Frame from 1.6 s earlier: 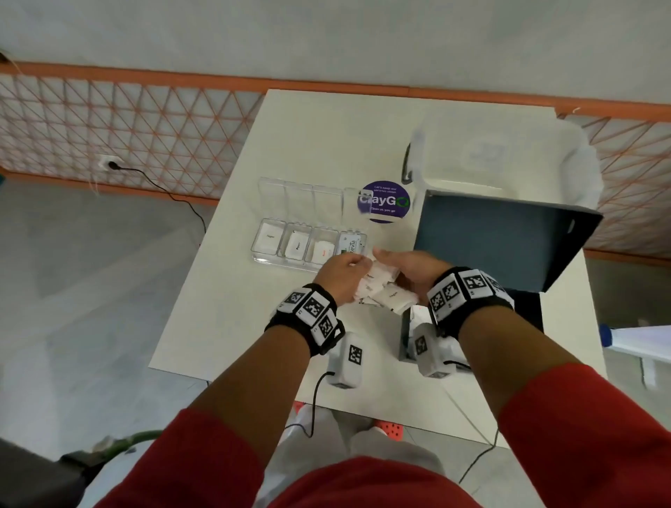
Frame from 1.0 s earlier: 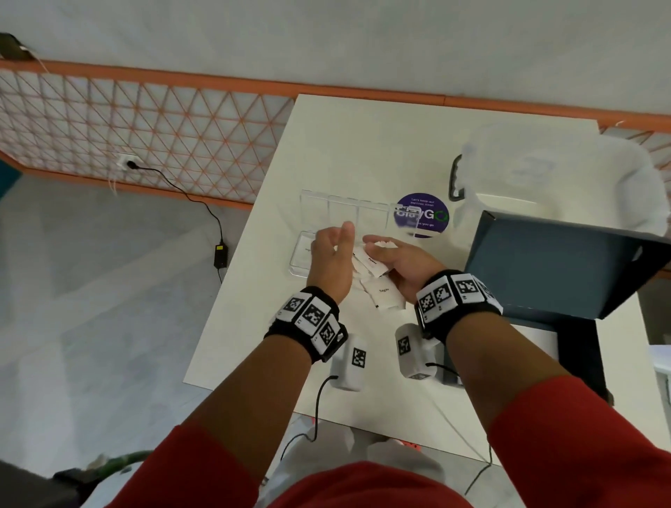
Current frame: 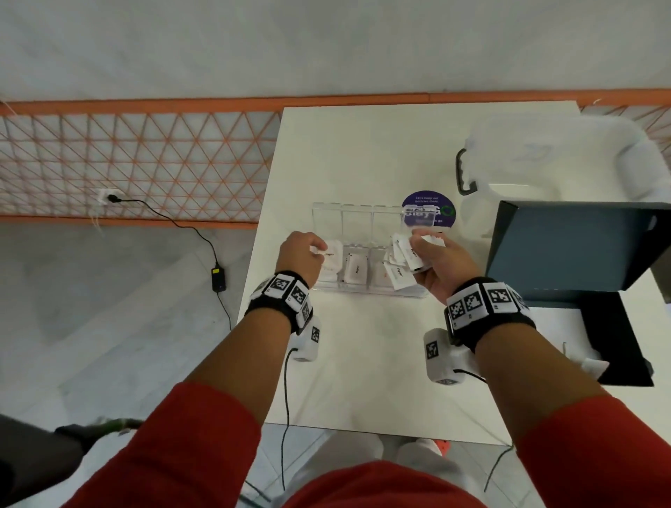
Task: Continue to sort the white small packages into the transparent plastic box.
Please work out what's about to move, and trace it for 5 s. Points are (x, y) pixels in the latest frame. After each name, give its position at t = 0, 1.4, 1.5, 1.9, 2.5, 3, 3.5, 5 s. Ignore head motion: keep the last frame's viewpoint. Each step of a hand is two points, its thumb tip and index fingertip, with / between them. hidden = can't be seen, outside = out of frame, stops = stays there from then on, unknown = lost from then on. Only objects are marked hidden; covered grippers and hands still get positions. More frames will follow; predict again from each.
bunch of small white packets: (406, 260) (377, 267) (380, 267) (401, 269) (400, 272) (396, 275) (386, 276) (383, 266)
small white packet: hidden (353, 252) (348, 248) (330, 256) (348, 254) hidden hidden hidden
small white packet: hidden hidden hidden hidden hidden hidden (374, 263) (355, 249)
left hand: (317, 254)/(325, 250) (353, 256)/(353, 249) (349, 257)/(349, 240) (324, 258)/(330, 244) (342, 263)/(351, 258) (354, 260)/(360, 261) (369, 271)/(357, 250) (344, 244)/(362, 230)
right hand: (409, 241)/(411, 235) (376, 263)/(375, 242) (380, 262)/(379, 243) (401, 263)/(404, 246) (401, 267)/(406, 250) (397, 269)/(399, 251) (385, 278)/(389, 255) (370, 281)/(376, 252)

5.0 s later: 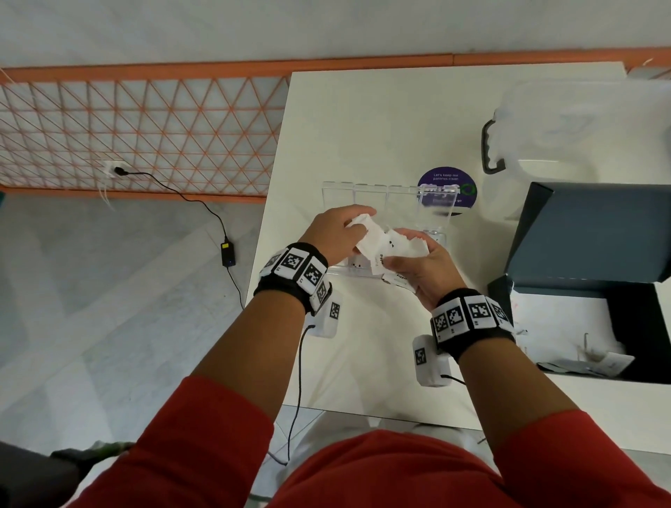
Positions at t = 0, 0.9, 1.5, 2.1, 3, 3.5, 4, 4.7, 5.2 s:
bunch of small white packets: (397, 251) (394, 248) (401, 242) (413, 250) (421, 244) (418, 248) (402, 251) (403, 249) (408, 244)
small white packet: (368, 235) (337, 244) (334, 237) stops
small white packet: hidden hidden hidden (374, 266) (371, 250) (370, 251) hidden hidden hidden
left hand: (356, 227)/(376, 213) (331, 242)/(333, 231) (403, 268)/(376, 249) (368, 261)/(378, 250) (363, 248)/(367, 241) (358, 244)/(362, 238) (392, 255)/(398, 234) (359, 235)/(356, 232) (364, 246)/(365, 238)
right hand: (383, 268)/(390, 236) (384, 257)/(389, 233) (389, 253)/(398, 231) (399, 260)/(410, 235) (411, 251)/(422, 227) (408, 255)/(418, 231) (394, 252)/(398, 233) (401, 251)/(401, 233) (406, 244)/(408, 226)

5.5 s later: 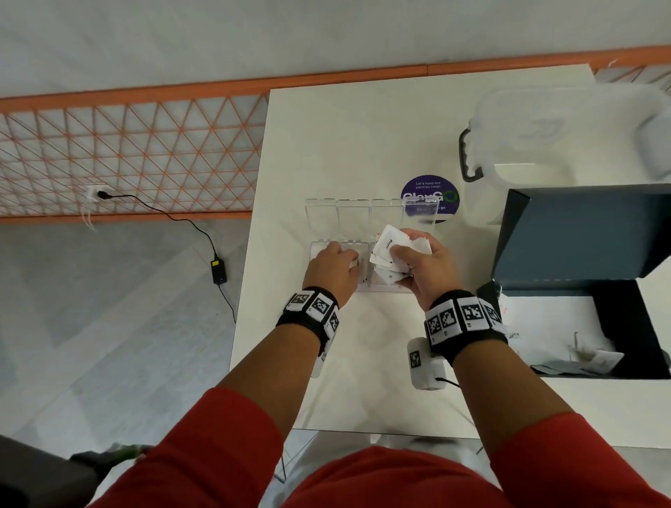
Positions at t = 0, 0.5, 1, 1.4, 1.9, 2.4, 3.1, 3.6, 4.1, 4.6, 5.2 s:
bunch of small white packets: (395, 253) (392, 255) (392, 256) (390, 256) (390, 255) (393, 258) (383, 262) (391, 267) (397, 270) (401, 269) (403, 276)
small white packet: hidden (384, 250) (375, 246) (376, 256) (353, 250) (359, 262) (354, 272) (354, 272) hidden hidden hidden
small white packet: hidden hidden hidden hidden hidden hidden hidden (369, 251) (355, 259) (359, 267) hidden
left hand: (354, 264)/(355, 259) (355, 244)/(368, 236) (362, 233)/(377, 222) (356, 240)/(379, 237) (347, 253)/(343, 244) (352, 260)/(359, 254) (368, 240)/(365, 232) (358, 245)/(365, 230) (352, 242)/(359, 239) (346, 254)/(357, 255) (405, 272)/(393, 254)
right hand: (394, 254)/(394, 236) (389, 259)/(386, 243) (382, 269)/(386, 243) (385, 246)/(386, 236) (386, 252)/(387, 239) (390, 254)/(392, 242) (377, 257)/(379, 244) (383, 262)/(385, 250) (389, 265)/(393, 252) (394, 266)/(397, 252) (395, 260)/(391, 253)

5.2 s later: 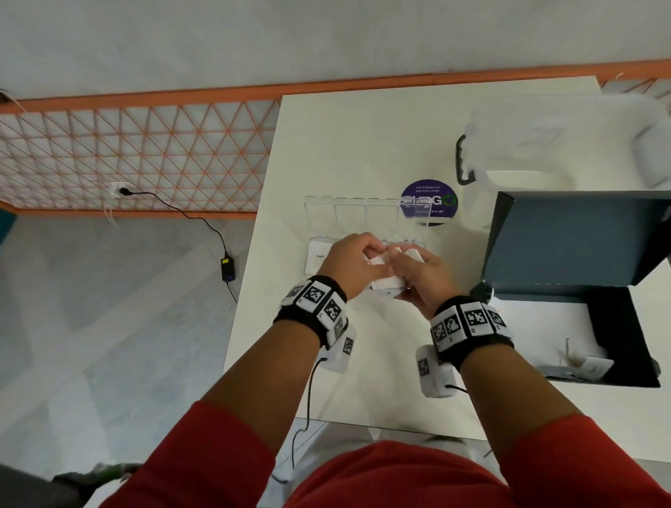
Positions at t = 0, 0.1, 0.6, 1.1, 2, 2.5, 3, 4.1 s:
bunch of small white packets: (393, 272) (395, 273) (403, 272) (404, 270) (431, 270) (413, 257) (408, 263) (425, 268)
small white packet with red print: hidden hidden hidden hidden hidden (399, 244) (389, 247) (385, 263)
left hand: (395, 267)/(384, 251) (383, 263)/(380, 249) (362, 246)/(386, 248) (390, 256)/(389, 248) (378, 259)/(386, 260) (394, 246)/(389, 232) (371, 243)/(377, 231) (373, 253)/(383, 255)
right hand: (387, 256)/(383, 250) (384, 268)/(384, 252) (395, 266)/(398, 254) (400, 265)/(400, 255) (427, 263)/(430, 252) (402, 256)/(406, 238) (390, 263)/(397, 245) (411, 268)/(416, 250)

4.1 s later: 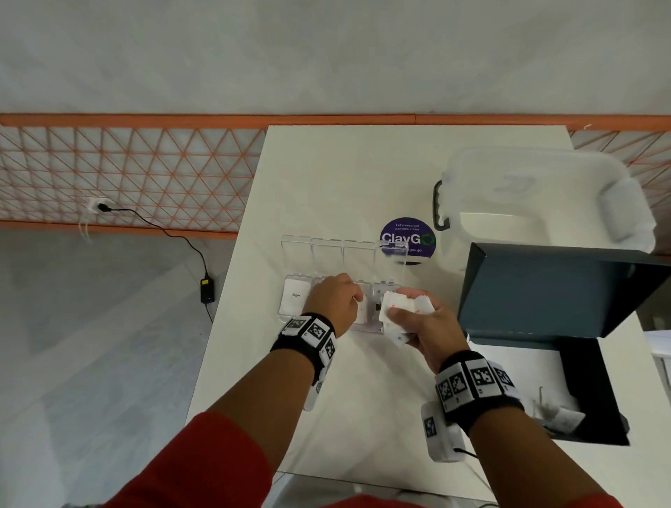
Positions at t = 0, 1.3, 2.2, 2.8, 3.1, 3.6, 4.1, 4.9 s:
bunch of small white packets: (401, 313) (394, 309) (402, 314) (394, 315) (388, 317) (374, 317) (372, 317) (406, 317)
small white packet with black print: hidden hidden (393, 311) (356, 298) (298, 283) (300, 298) (295, 295) (295, 295)
white stevia packet: hidden hidden hidden hidden hidden (363, 313) (357, 298) (385, 298)
left hand: (350, 294)/(361, 296) (349, 294)/(353, 285) (365, 292)/(367, 293) (359, 299)/(349, 279) (296, 279)/(298, 276) (291, 293)/(299, 285) (364, 311)/(358, 282) (368, 308)/(387, 307)
right hand: (387, 313)/(393, 295) (385, 303)/(389, 288) (404, 313)/(395, 292) (383, 313)/(382, 294) (379, 313)/(378, 294) (369, 312)/(365, 295) (362, 313)/(360, 292) (394, 309)/(393, 299)

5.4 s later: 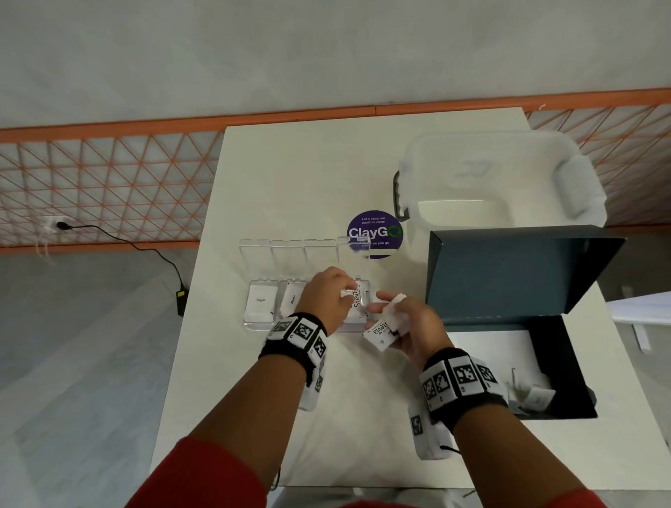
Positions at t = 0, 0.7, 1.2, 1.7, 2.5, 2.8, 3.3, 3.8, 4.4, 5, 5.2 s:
bunch of small white packets: (387, 324) (377, 325) (341, 337) (329, 345) (358, 339) (357, 340) (350, 347) (361, 342) (365, 347) (348, 351) (353, 354)
small white packet with red print: hidden (369, 310) (320, 310) (310, 304) hidden hidden hidden hidden hidden hidden hidden
small white packet with red print: hidden hidden hidden hidden (358, 322) (351, 315) (335, 312) (320, 307) (329, 311) hidden hidden
small white packet with red print: hidden hidden hidden hidden hidden hidden hidden hidden (361, 327) (337, 320) (334, 311)
left hand: (351, 293)/(356, 285) (354, 296)/(364, 285) (310, 301)/(323, 297) (305, 305)/(306, 299) (347, 309)/(348, 300) (337, 316)/(342, 299) (328, 301)/(323, 279) (305, 292)/(321, 288) (322, 299)/(333, 298) (332, 311)/(335, 291) (326, 298)/(330, 286)
right hand: (391, 306)/(376, 296) (369, 306)/(364, 304) (331, 319)/(329, 319) (320, 328)/(317, 322) (355, 314)/(349, 317) (357, 321)/(345, 309) (342, 319)/(341, 330) (368, 333)/(355, 308) (363, 327)/(373, 317) (344, 323)/(339, 316) (341, 327)/(341, 319)

